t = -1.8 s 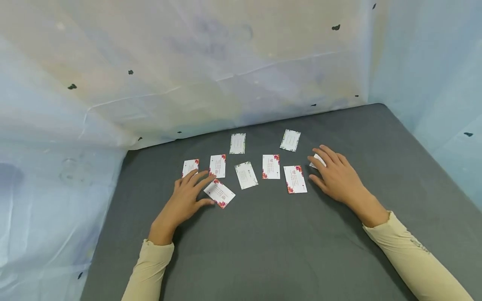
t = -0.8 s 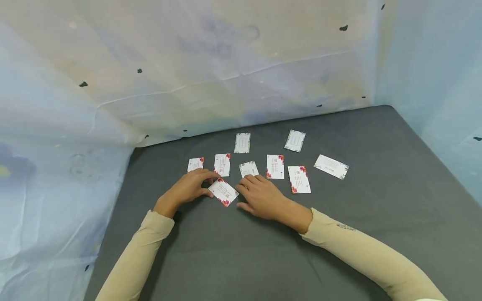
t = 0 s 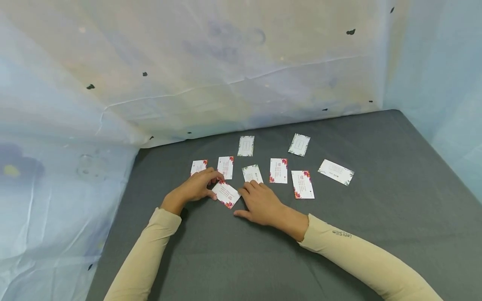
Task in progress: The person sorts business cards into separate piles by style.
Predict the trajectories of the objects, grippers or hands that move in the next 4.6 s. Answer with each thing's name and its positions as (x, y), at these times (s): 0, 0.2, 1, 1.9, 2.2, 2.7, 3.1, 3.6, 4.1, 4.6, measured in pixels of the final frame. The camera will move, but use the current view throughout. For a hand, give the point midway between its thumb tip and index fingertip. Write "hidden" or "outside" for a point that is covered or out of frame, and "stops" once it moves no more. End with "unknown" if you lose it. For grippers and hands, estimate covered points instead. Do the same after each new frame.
white business card with red flowers: (227, 195) (226, 194) (225, 193) (227, 192) (229, 195) (244, 202) (254, 204) stops
left hand: (218, 190) (217, 190) (215, 190) (215, 191) (217, 196) (231, 204) (241, 207) stops
right hand: (234, 204) (234, 202) (232, 198) (233, 195) (235, 198) (250, 201) (260, 202) stops

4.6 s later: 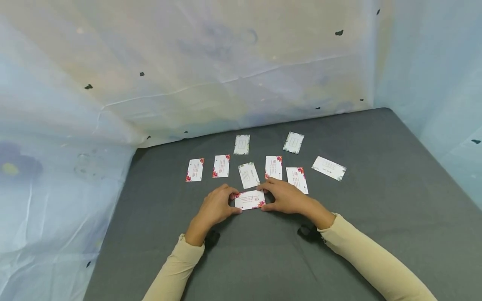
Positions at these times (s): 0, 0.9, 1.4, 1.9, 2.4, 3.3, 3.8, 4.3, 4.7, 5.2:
left hand: (238, 204) (237, 204) (238, 201) (267, 196) (289, 198) (291, 194) (291, 194) (289, 192) (286, 186) (281, 183)
right hand: (256, 200) (256, 200) (259, 199) (286, 180) (302, 177) (300, 176) (299, 179) (300, 180) (301, 175) (301, 174)

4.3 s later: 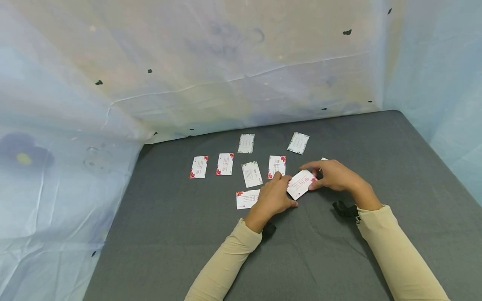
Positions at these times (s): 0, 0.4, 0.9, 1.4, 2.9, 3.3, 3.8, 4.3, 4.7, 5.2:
white business card with red flowers: (300, 184) (298, 179) (296, 177) (296, 178) (278, 185) (262, 192) (247, 193) (250, 195) (251, 197) (252, 200)
left hand: (292, 192) (288, 186) (284, 182) (282, 183) (266, 190) (249, 196) (235, 197) (237, 200) stops
right hand: (303, 180) (304, 175) (304, 174) (305, 177) (288, 185) (272, 191) (256, 194) (259, 196) (261, 199) (261, 201)

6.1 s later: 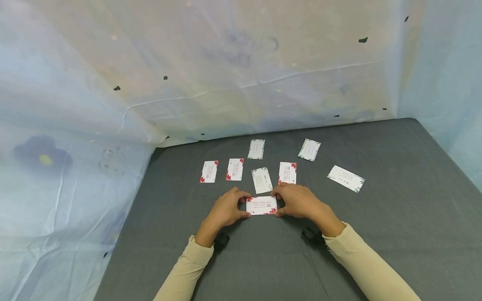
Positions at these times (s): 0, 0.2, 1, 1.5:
left hand: (248, 208) (248, 207) (249, 204) (274, 192)
right hand: (272, 207) (271, 206) (282, 190) (288, 168)

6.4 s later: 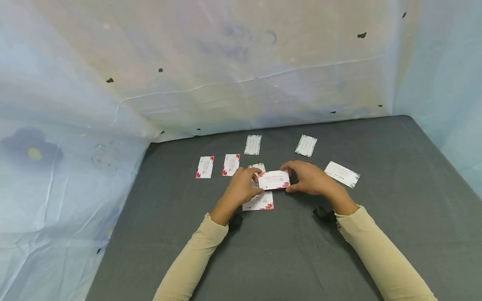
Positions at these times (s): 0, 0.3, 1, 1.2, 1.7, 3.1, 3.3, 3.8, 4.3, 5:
white business card with red flowers: (274, 180) (263, 183) (257, 198) stops
left hand: (260, 182) (250, 186) (244, 202) (246, 204) (245, 204) (245, 200) (246, 200) (245, 201) (245, 202) (221, 185)
right hand: (281, 181) (270, 184) (264, 201) (266, 203) (266, 204) (266, 200) (266, 200) (266, 201) (266, 202) (251, 187)

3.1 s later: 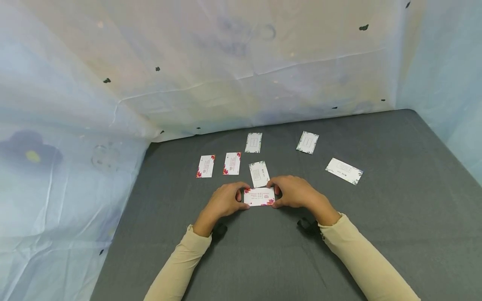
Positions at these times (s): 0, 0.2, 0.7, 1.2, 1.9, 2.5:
left hand: (246, 199) (247, 199) (246, 201) (246, 202) (222, 185) (225, 175)
right hand: (268, 199) (268, 199) (268, 199) (268, 201) (252, 186) (233, 162)

